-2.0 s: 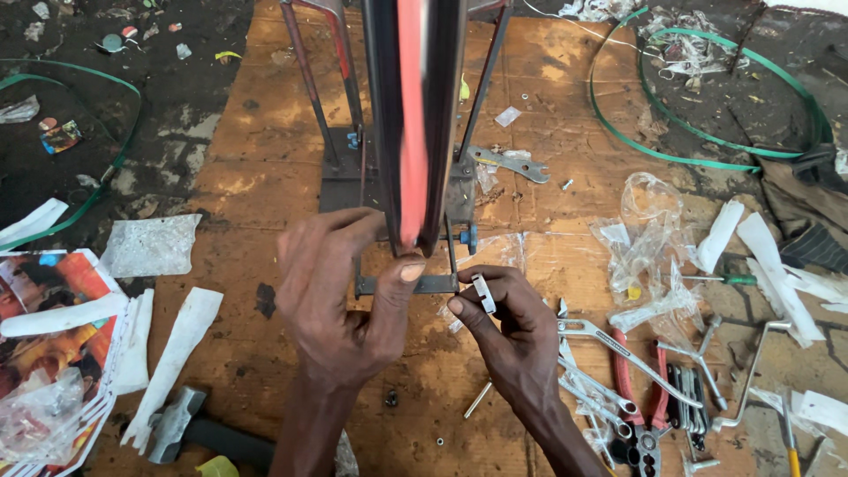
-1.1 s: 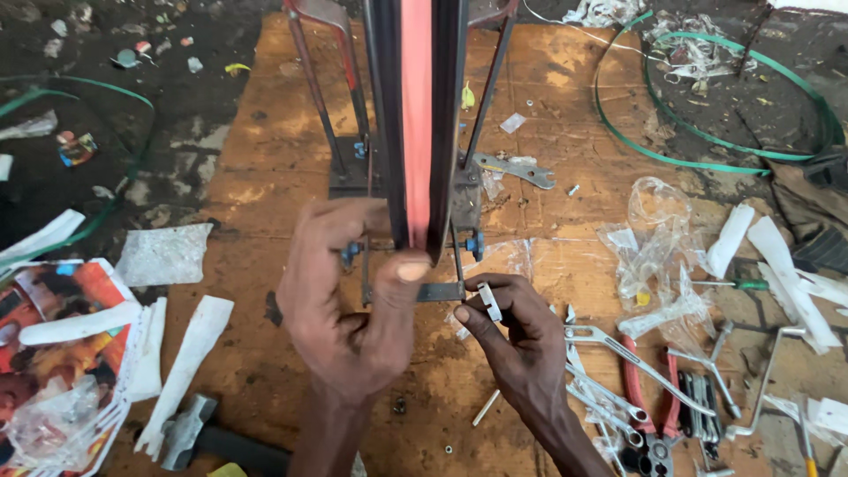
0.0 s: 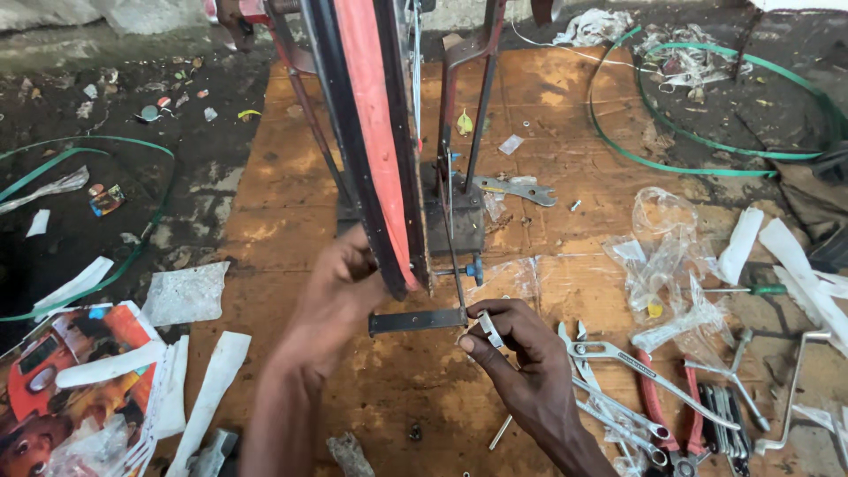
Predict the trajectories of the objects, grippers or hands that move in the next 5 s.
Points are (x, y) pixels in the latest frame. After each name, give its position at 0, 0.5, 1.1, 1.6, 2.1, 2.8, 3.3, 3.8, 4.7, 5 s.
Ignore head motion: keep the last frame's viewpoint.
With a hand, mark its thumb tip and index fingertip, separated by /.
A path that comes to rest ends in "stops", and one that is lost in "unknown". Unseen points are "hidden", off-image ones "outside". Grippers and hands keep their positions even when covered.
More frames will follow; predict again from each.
black bicycle wheel with red rim tape: (372, 133) (369, 130) (354, 131) (360, 138) (367, 133) (376, 113) (356, 110) (356, 126) (371, 83) (364, 82)
round silver spoke wrench: (489, 330) (488, 330) (484, 328) (498, 287) (475, 237) hidden hidden hidden (440, 181) (427, 162)
left hand: (409, 271)/(412, 248) (394, 271)/(392, 217) (350, 224)/(374, 232) (378, 300)/(392, 281) (411, 294)/(407, 270) (361, 155)/(299, 85) (337, 163)/(282, 90) (353, 169)/(297, 114) (379, 261)/(333, 186) (390, 271)/(331, 206)
right hand: (464, 347)/(473, 340) (464, 343)/(475, 341) (465, 345)/(476, 341) (483, 309)/(490, 281) (454, 266)/(477, 206) (404, 68)/(362, 52) (365, 172)/(329, 65) (370, 144)/(442, 141) (435, 211)/(442, 132) (428, 202)/(432, 125)

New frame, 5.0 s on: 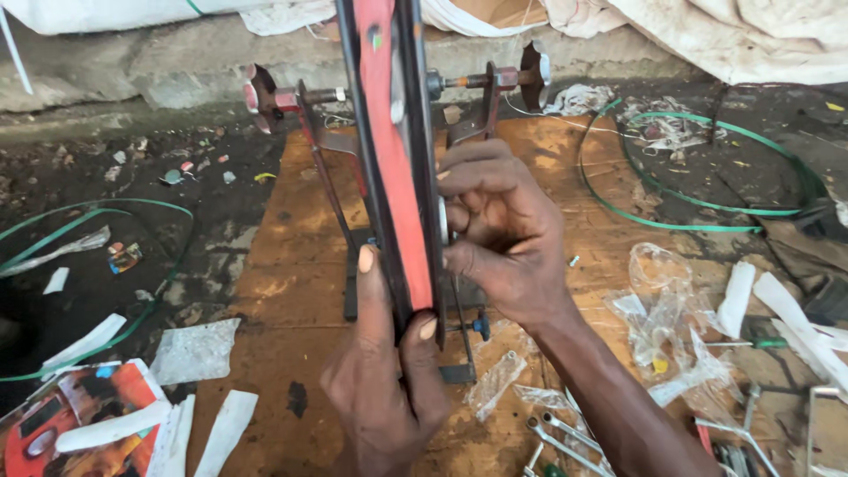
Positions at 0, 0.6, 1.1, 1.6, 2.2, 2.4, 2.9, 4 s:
black bicycle wheel with red rim tape: (394, 159) (393, 191) (403, 184) (396, 176) (406, 187) (402, 195) (403, 199) (405, 169)
left hand: (409, 314)/(363, 256) (386, 251)/(344, 188) (396, 255)/(359, 197) (393, 255)/(354, 185) (385, 247)/(362, 189) (389, 241)/(358, 184) (387, 253)/(360, 201) (401, 263)/(368, 203)
right hand: (444, 254)/(448, 192) (409, 154)/(379, 139) (382, 193)/(445, 196) (426, 202)/(445, 182) (415, 137)/(374, 124) (408, 142)/(383, 115) (371, 185)/(447, 196) (434, 166)/(399, 129)

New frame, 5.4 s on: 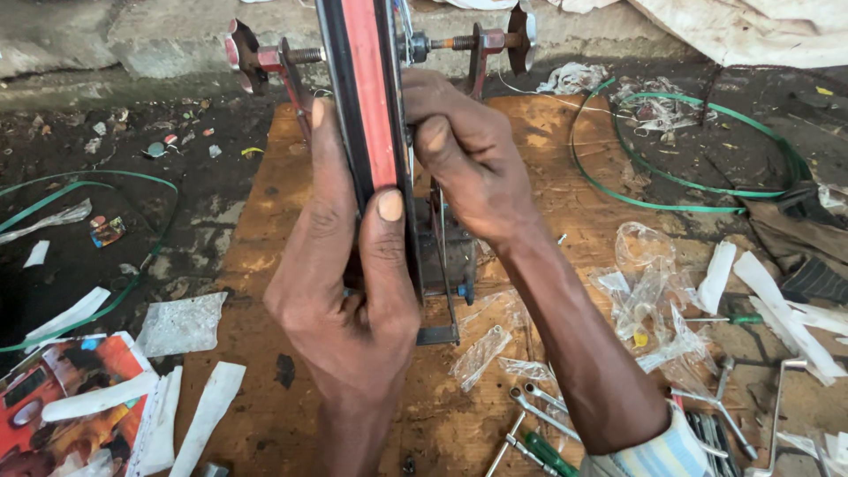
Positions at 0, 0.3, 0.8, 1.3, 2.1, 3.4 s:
black bicycle wheel with red rim tape: (375, 133) (383, 130) (377, 145) (401, 180) (415, 201) (412, 194)
round silver spoke wrench: hidden hidden hidden (509, 130) (481, 336) (478, 373)
left hand: (375, 193)/(314, 128) (368, 199)/(329, 141) (360, 204)/(318, 143) (384, 260)/(396, 199) (371, 312)/(371, 274) (346, 314)/(363, 281)
right hand: (417, 129)/(380, 109) (399, 107)/(364, 86) (346, 153)/(420, 153) (496, 164)/(510, 161) (464, 358)/(479, 351) (467, 388)/(483, 382)

